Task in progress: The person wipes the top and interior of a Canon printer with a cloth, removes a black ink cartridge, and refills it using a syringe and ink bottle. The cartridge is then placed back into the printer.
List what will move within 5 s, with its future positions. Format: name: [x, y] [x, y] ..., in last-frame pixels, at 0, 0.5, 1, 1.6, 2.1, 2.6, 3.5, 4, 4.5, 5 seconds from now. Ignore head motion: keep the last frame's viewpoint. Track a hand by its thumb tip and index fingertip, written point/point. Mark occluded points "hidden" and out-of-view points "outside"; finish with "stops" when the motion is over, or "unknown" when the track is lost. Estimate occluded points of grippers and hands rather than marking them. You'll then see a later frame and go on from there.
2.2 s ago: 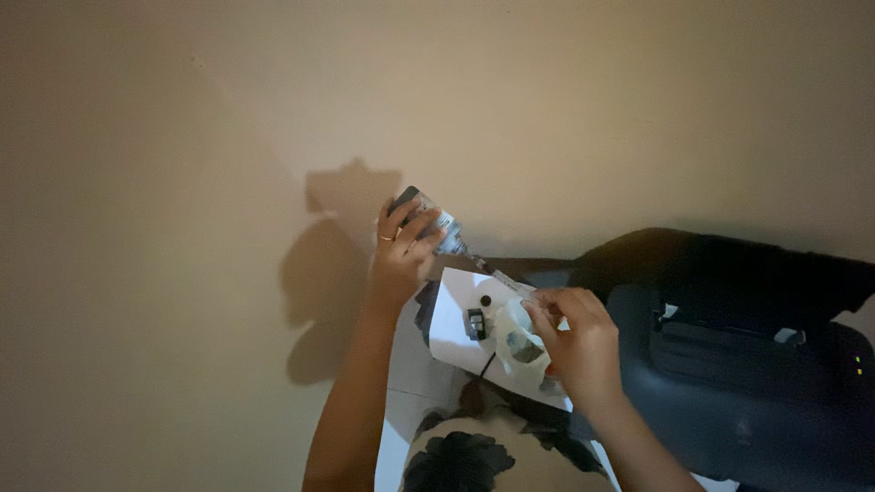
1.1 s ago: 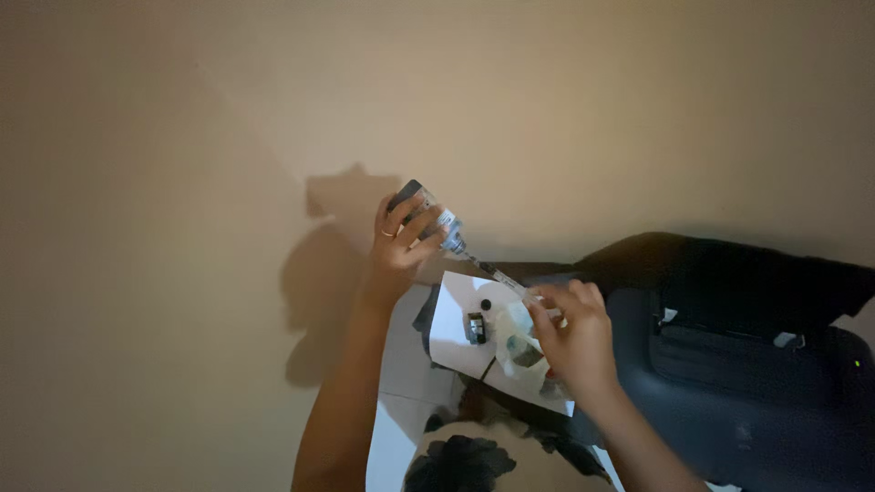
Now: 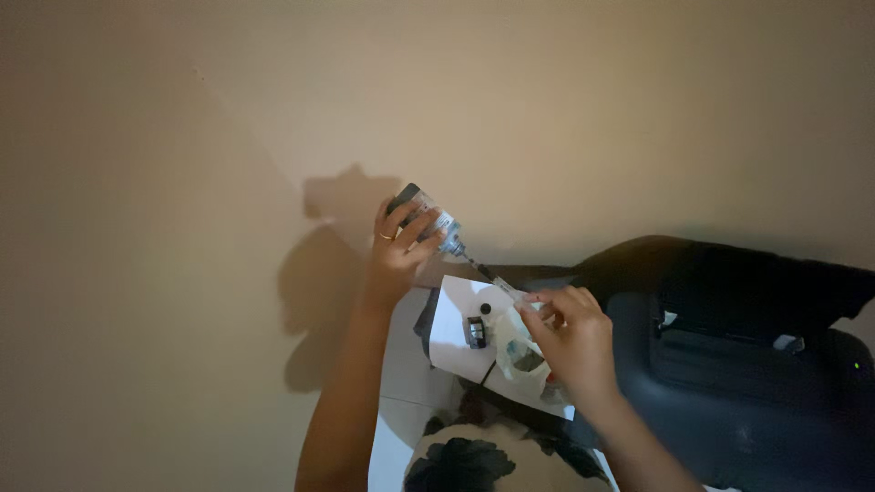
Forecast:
ink bottle: [428, 219] [425, 220] [423, 221] [427, 240] [431, 292] [441, 302] [453, 299] stops
clear plastic syringe: [507, 287] [507, 289] [506, 291] [506, 292] [513, 309] [503, 315] [501, 313] [522, 309] [524, 324] [563, 304]
black ink cartridge: [476, 332] [476, 332] [476, 332] [476, 332] [476, 332] [476, 332] [450, 325] [464, 328] [496, 285] [501, 286]
left hand: [436, 245]/[440, 236] [437, 246]/[440, 239] [440, 245]/[442, 240] [432, 265]/[441, 250] [446, 300]/[435, 288] [451, 314]/[441, 295] [478, 353]/[446, 338] [479, 364]/[461, 343] [501, 338]/[482, 311] [517, 350]/[486, 327]
right hand: [524, 313]/[532, 297] [526, 316]/[529, 299] [523, 314]/[527, 300] [513, 314]/[522, 298] [524, 327]/[534, 315] [512, 326]/[518, 325] [509, 328]/[513, 322] [526, 325]/[522, 317] [508, 328]/[514, 316] [532, 315]/[541, 315]

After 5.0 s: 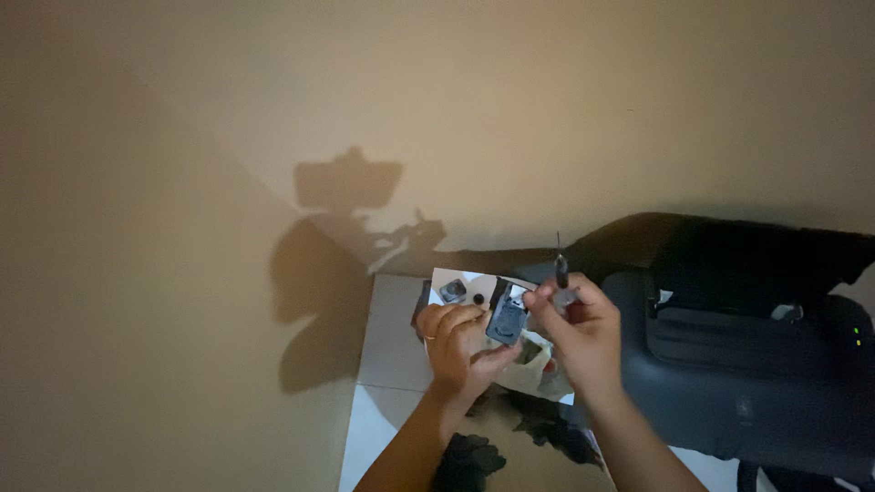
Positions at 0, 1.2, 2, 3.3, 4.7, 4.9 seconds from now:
clear plastic syringe: [562, 284] [593, 298] [608, 295] [622, 283] [584, 358] [583, 357]
black ink cartridge: [509, 314] [520, 332] [525, 323] [524, 330] [530, 264] [530, 265]
left hand: [518, 335]/[485, 317] [530, 360]/[512, 321] [526, 340]/[520, 307] [530, 347]/[517, 321] [523, 269]/[511, 249] [523, 269]/[512, 249]
right hand: [531, 299]/[540, 298] [540, 324]/[568, 317] [540, 316]/[578, 313] [607, 301]/[582, 312] [555, 345]/[557, 328] [560, 346]/[558, 321]

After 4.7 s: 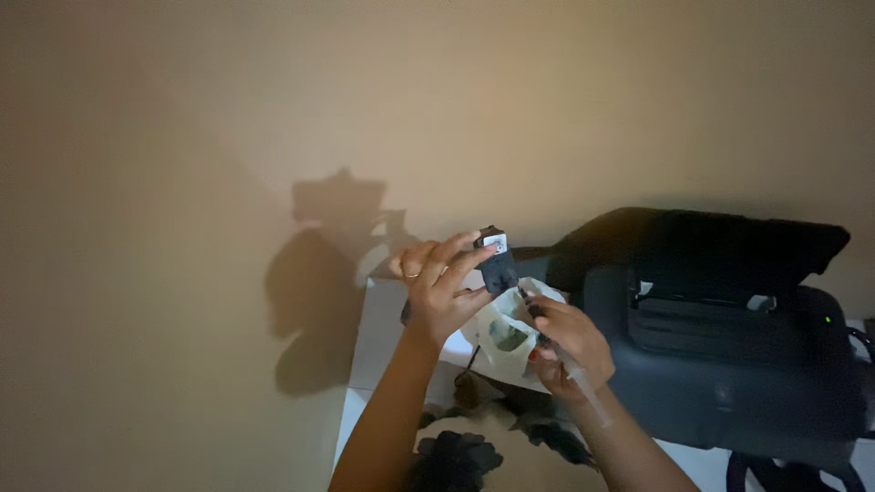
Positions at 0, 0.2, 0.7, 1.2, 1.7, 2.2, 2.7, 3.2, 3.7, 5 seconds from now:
clear plastic syringe: [562, 355] [560, 354] [558, 356] [557, 355] [552, 358] [553, 363] [552, 364] [537, 312] [522, 252] [512, 220]
black ink cartridge: [496, 261] [497, 262] [497, 264] [493, 264] [485, 264] [478, 267] [480, 265] [481, 262] [488, 264] [496, 259]
left hand: [502, 271]/[488, 250] [503, 271]/[489, 251] [511, 274]/[491, 256] [507, 274]/[486, 256] [501, 279]/[479, 257] [494, 277]/[472, 265] [495, 280]/[472, 265] [497, 281]/[479, 259] [501, 285]/[482, 248] [512, 279]/[481, 242]
right hand: [534, 344]/[535, 326] [538, 344]/[536, 320] [535, 347]/[534, 328] [529, 351]/[529, 326] [519, 347]/[527, 330] [525, 358]/[522, 335] [528, 348]/[522, 329] [506, 307]/[504, 287] [543, 231]/[510, 247] [532, 187]/[510, 213]

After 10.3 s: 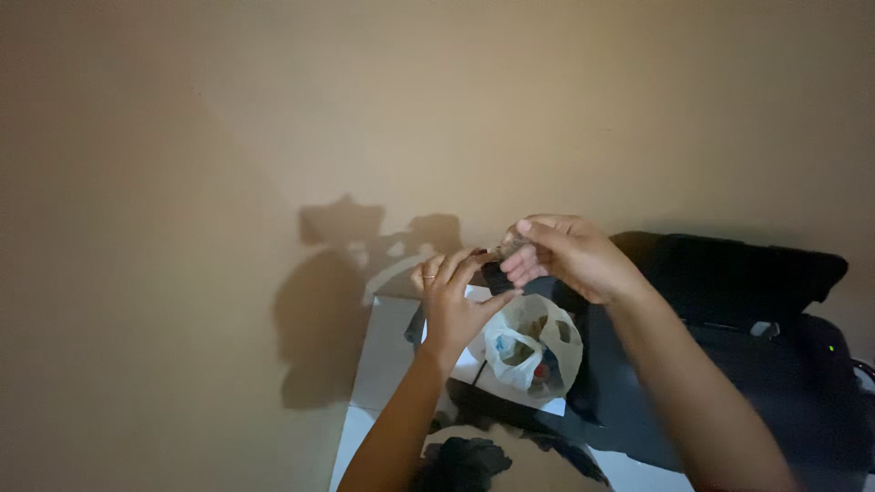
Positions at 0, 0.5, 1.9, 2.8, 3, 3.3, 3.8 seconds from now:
clear plastic syringe: [514, 243] [489, 257] [440, 335] hidden hidden hidden hidden
black ink cartridge: [498, 276] [463, 293] [400, 353] [449, 341] [471, 343] [527, 353] [658, 383]
left hand: [514, 295]/[489, 259] [477, 310]/[458, 279] [416, 367]/[395, 340] [460, 358]/[427, 332] [475, 362]/[446, 334] [512, 365]/[500, 344] [632, 430]/[616, 375]
right hand: [526, 222]/[510, 244] [497, 241]/[484, 257] [439, 374]/[442, 363] [458, 366]/[447, 343] [471, 371]/[471, 348] [516, 374]/[532, 360] [649, 400]/[665, 391]

